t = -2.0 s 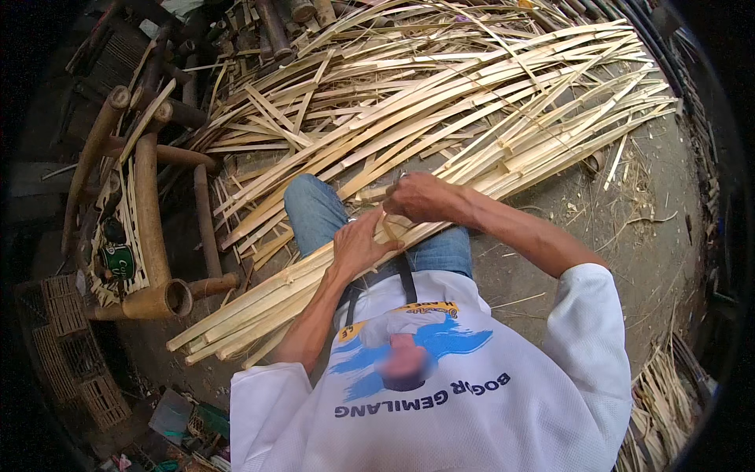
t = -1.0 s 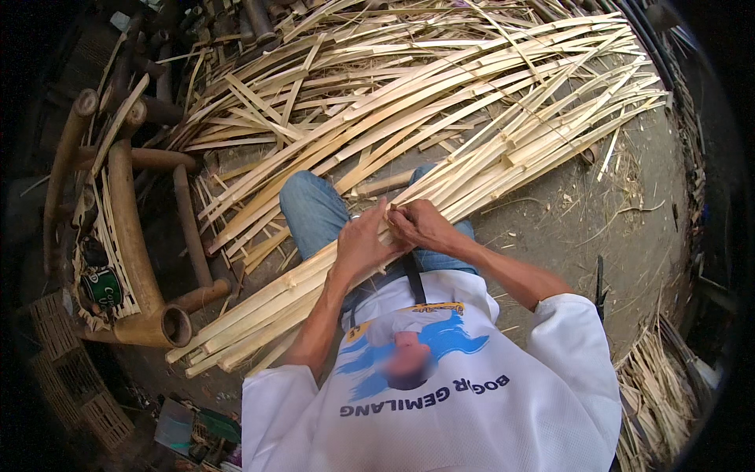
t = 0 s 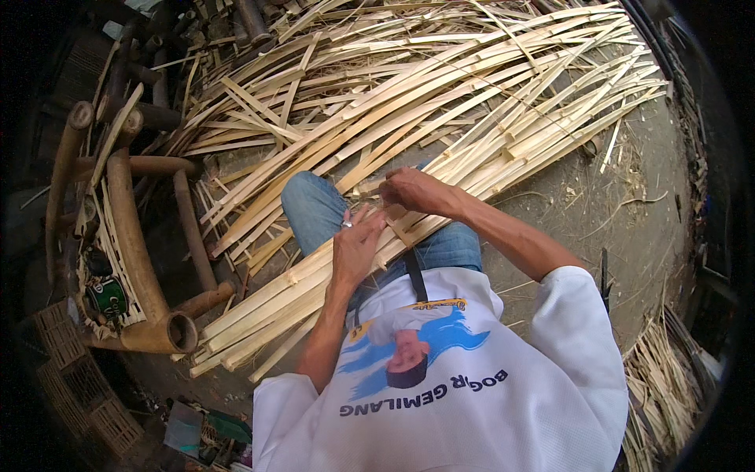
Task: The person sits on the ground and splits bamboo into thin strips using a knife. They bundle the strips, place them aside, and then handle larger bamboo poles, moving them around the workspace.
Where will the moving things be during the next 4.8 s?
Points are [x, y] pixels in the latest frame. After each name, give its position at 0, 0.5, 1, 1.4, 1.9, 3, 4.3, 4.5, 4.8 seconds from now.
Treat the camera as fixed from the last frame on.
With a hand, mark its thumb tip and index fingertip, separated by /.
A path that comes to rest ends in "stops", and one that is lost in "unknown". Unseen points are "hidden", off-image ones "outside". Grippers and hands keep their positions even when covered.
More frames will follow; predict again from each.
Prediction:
short bamboo binding strip: [395, 224] [393, 223] [397, 219] [392, 218] [392, 215] stops
left hand: [382, 223]/[382, 215] [388, 209]/[382, 212] [400, 210]/[394, 202] [392, 219]/[386, 200] [382, 228]/[386, 204] [392, 219]/[387, 189] [391, 198]/[380, 193] [391, 199]/[380, 193] [391, 215]/[388, 198]
right hand: [394, 200]/[390, 197] [405, 234]/[410, 231] [391, 238]/[398, 233] [394, 242]/[389, 235] [387, 226]/[398, 226] [403, 217]/[399, 214] [396, 207]/[402, 214] [392, 210]/[396, 205] [388, 216]/[398, 197]

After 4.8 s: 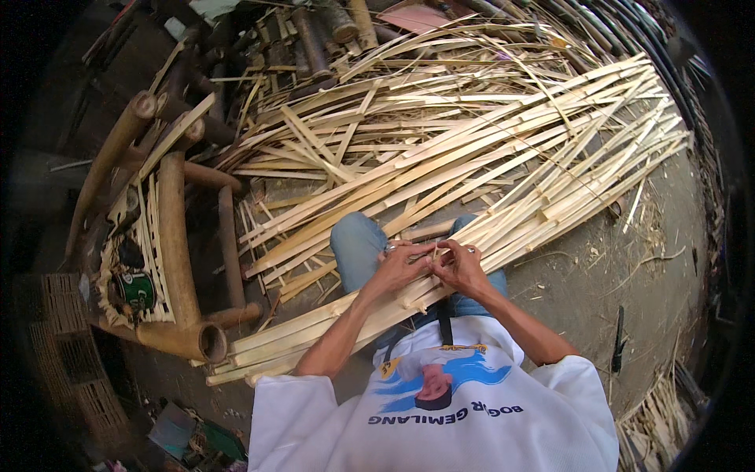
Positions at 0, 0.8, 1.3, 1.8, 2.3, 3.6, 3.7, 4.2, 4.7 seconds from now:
bundle of long bamboo slats: [478, 243] [447, 289] [458, 282] [437, 277] [503, 248] [481, 243] [478, 247] [489, 254] [489, 256]
short bamboo binding strip: [434, 260] [445, 273] [445, 276] [435, 269] [442, 292] stops
flat bamboo strip: hidden [291, 284] [316, 277] [300, 259] [509, 242] [478, 288] [475, 293] [437, 231] [454, 270]
left hand: [432, 265]/[430, 249] [362, 228]/[362, 228] [321, 274]/[324, 279] [293, 249]/[297, 256] [500, 238]/[500, 243] [447, 216]/[451, 230] [443, 222]/[443, 237] [446, 234]/[445, 237] [451, 263]/[449, 257]
right hand: [429, 265]/[439, 249] [447, 276]/[454, 263] [444, 283]/[456, 274] [426, 256]/[441, 248] [560, 217]/[554, 202] [488, 303]/[477, 290] [483, 310]/[475, 297] [475, 281]/[476, 300] [461, 284]/[462, 298]

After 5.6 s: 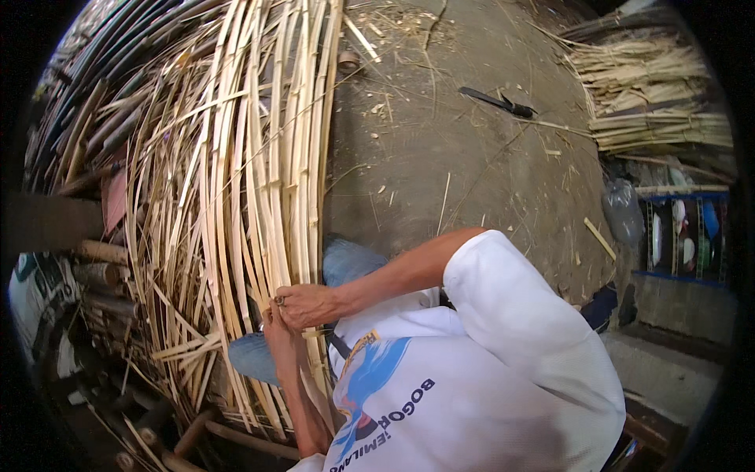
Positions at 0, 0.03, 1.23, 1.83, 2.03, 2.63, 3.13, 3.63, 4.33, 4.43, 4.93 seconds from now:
bundle of long bamboo slats: [295, 236] [292, 233] [282, 242] [289, 246] [292, 242] [286, 239] [274, 241] [282, 234] stops
short pale bamboo strip: [444, 203] [444, 203] [444, 203] [459, 209] [455, 182] [463, 176] [467, 187] [474, 164] [406, 269] [404, 283] [471, 189]
left hand: [291, 318]/[272, 301] [290, 317]/[272, 302] [258, 317]/[255, 325] [262, 315]/[264, 321] [263, 313]/[269, 319] [262, 316]/[261, 322] [257, 322]/[255, 332] [257, 323]/[261, 334] [271, 210]/[276, 207] [318, 177]/[323, 181] [313, 160]/[330, 156]
right hand: [300, 317]/[302, 313] [298, 317]/[301, 312] [439, 199]/[445, 209] [456, 215]/[457, 214] [462, 178]/[457, 176] [454, 186]/[454, 185] [453, 200]/[459, 202] [459, 182]/[462, 183] [417, 279]/[412, 273] [418, 288]/[411, 282] [478, 203]/[484, 197]

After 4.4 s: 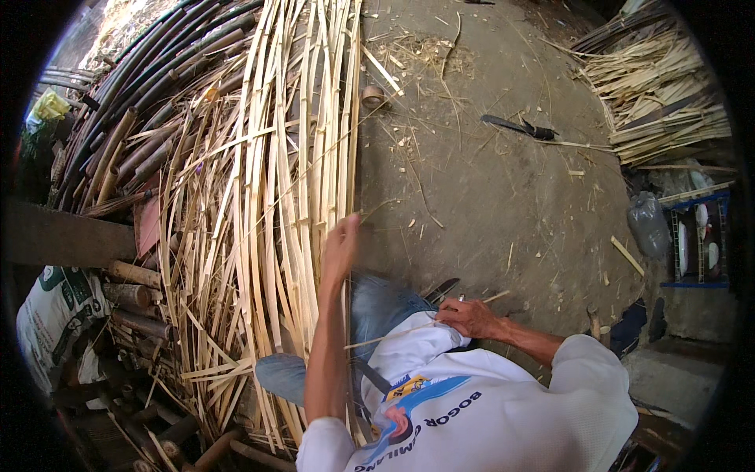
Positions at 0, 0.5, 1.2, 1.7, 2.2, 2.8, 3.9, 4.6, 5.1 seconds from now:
short pale bamboo strip: [431, 323] [499, 229] [437, 159] hidden hidden hidden hidden hidden hidden
long thin bamboo strip: [316, 159] [316, 159] [316, 159] [316, 159] [311, 244] [281, 303] [285, 291] [284, 290] [337, 267]
left hand: [351, 220]/[355, 223] [346, 204]/[362, 200] [273, 281]/[281, 272] [216, 255]/[231, 255] [213, 306]/[221, 293] [220, 304]/[225, 297] [216, 293]/[222, 294] [207, 276]/[225, 260] [281, 278]/[293, 278]
right hand: [447, 324]/[440, 319] [505, 241]/[511, 234] [445, 175]/[440, 173] [441, 209]/[450, 200] [357, 167]/[349, 169] [352, 312]/[346, 310] [326, 307]/[329, 298] [348, 312]/[349, 309] [392, 280]/[400, 292]

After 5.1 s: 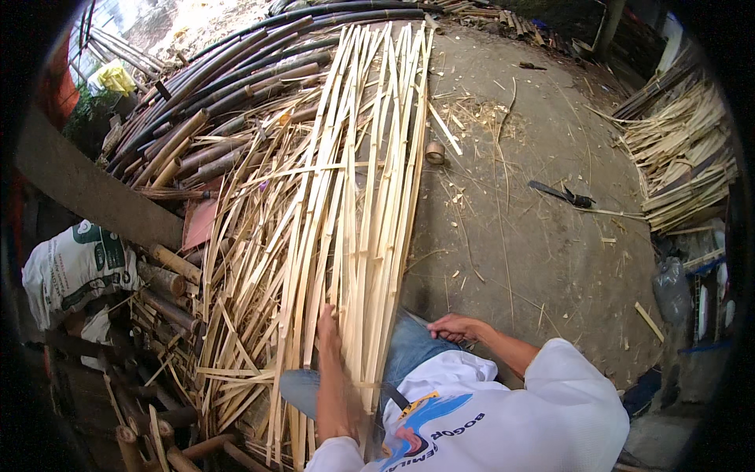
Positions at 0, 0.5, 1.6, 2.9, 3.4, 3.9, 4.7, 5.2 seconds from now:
bundle of long bamboo slats: [372, 289] [373, 299] [372, 302] [364, 317] [363, 324] [363, 325] [364, 322] [368, 330]
long thin bamboo strip: [377, 304] [402, 328] [359, 346] [328, 350] [337, 365] [350, 353] [340, 349] [353, 369]
left hand: [326, 303]/[335, 306] [339, 303]/[355, 307] [310, 338]/[319, 340] [340, 352]/[337, 341] [374, 352]/[349, 344] [372, 350]/[356, 344] [369, 351]/[355, 342] [383, 361]/[343, 342]
right hand: [431, 321]/[436, 333] [421, 333]/[430, 334] [423, 338]/[429, 331] [354, 338]/[354, 334] [363, 341]/[359, 335] [397, 323]/[365, 324] [362, 324]/[371, 330] [398, 362]/[407, 357]

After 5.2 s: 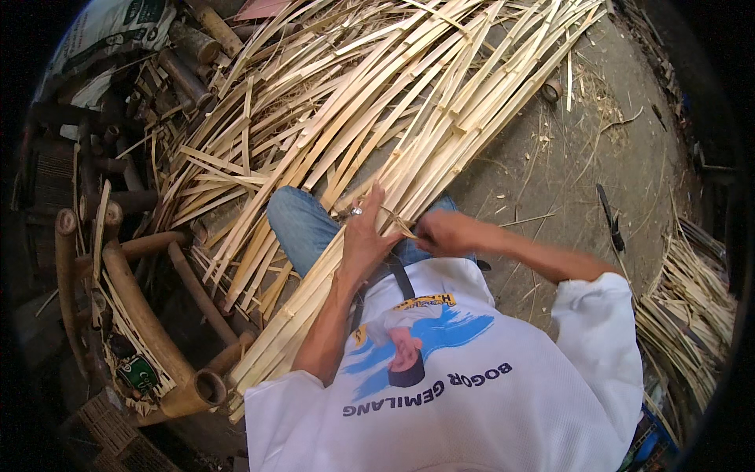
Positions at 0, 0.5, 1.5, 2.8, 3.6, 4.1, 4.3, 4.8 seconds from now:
bundle of long bamboo slats: [410, 189] [398, 191] [404, 186] [421, 174] [432, 168] [439, 168] [435, 161] [424, 174]
long thin bamboo strip: [403, 227] [402, 191] [380, 202] [391, 215] hidden hidden hidden hidden
left hand: [405, 232]/[379, 186] [382, 214]/[344, 179] [382, 214]/[373, 196] [374, 191]/[373, 190] [413, 199]/[396, 183] [414, 207]/[405, 191] [411, 209]/[405, 193] [402, 201]/[398, 189]
right hand: [421, 242]/[431, 242] [405, 183]/[414, 179] [383, 197]/[386, 189] [441, 119]/[453, 123] [458, 99]/[464, 111] [468, 99]/[479, 111] [464, 98]/[473, 112] [458, 133]/[451, 141]

